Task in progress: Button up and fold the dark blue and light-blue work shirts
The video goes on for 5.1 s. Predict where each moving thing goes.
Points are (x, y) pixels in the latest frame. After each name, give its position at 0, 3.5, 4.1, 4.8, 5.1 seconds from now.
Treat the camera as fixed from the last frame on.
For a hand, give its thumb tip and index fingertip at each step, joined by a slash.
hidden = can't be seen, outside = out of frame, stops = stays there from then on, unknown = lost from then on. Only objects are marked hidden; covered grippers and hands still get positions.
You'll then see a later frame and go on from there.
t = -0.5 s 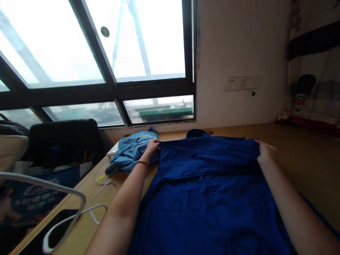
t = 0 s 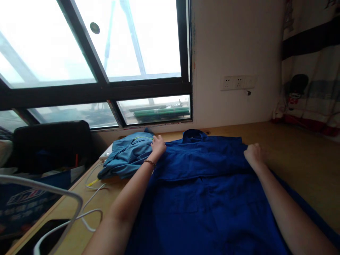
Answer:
dark blue work shirt: (205, 191) (212, 205) (217, 205) (218, 203) (217, 201)
left hand: (167, 143)/(162, 137) outside/(166, 232) (190, 200)/(191, 202) (211, 232)/(215, 218) (200, 237)/(201, 208)

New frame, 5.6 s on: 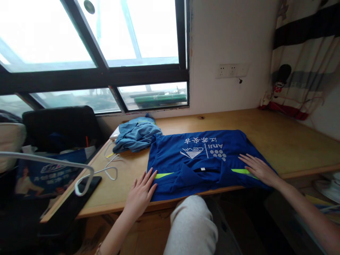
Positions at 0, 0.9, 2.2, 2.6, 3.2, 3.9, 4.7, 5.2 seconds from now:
dark blue work shirt: (202, 161) (235, 162) hidden (242, 133) stops
black smartphone: (79, 197) (79, 197) (79, 197) (79, 197) (77, 197) (127, 228) hidden hidden
left hand: (155, 186)/(157, 172) (176, 148)/(177, 141) (177, 150)/(179, 152) (110, 212)/(113, 203) (86, 198)/(68, 195) (136, 232)/(107, 217) unknown
right hand: (246, 170)/(240, 158) (230, 182)/(226, 172) unknown

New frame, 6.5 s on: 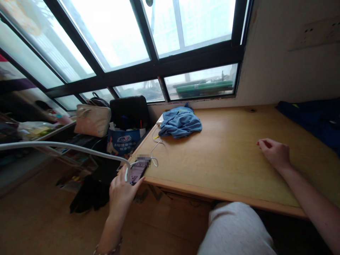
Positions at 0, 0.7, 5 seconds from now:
black smartphone: (137, 172) (134, 175) (139, 163)

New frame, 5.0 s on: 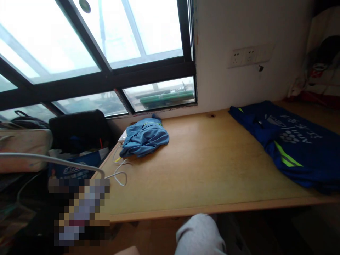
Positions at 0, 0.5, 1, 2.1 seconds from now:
light-blue work shirt: (145, 137) (145, 137) (149, 139) (216, 165)

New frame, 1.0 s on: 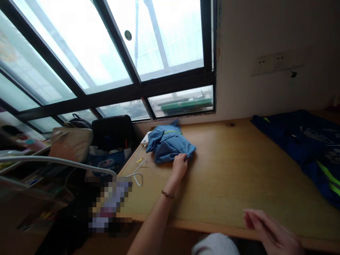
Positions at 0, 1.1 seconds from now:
light-blue work shirt: (169, 144) (238, 179)
left hand: (187, 161)/(189, 160) (143, 206)/(136, 203)

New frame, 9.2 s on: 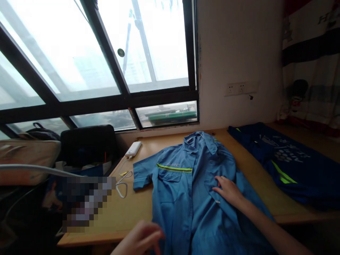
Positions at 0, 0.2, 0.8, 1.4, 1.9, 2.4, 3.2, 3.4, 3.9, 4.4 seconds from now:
light-blue work shirt: (194, 188) (195, 187) (192, 185) (206, 186) (201, 186) (200, 187) (200, 180) (200, 180) (200, 181) (203, 185)
right hand: (214, 186)/(214, 179) (205, 199)/(204, 201) (211, 163)/(211, 159) (223, 141)/(228, 134) (204, 160)/(207, 154) (204, 172)/(200, 173) (191, 167)/(195, 159) (198, 159)/(195, 156) (205, 154)/(202, 146) (198, 158)/(193, 155)

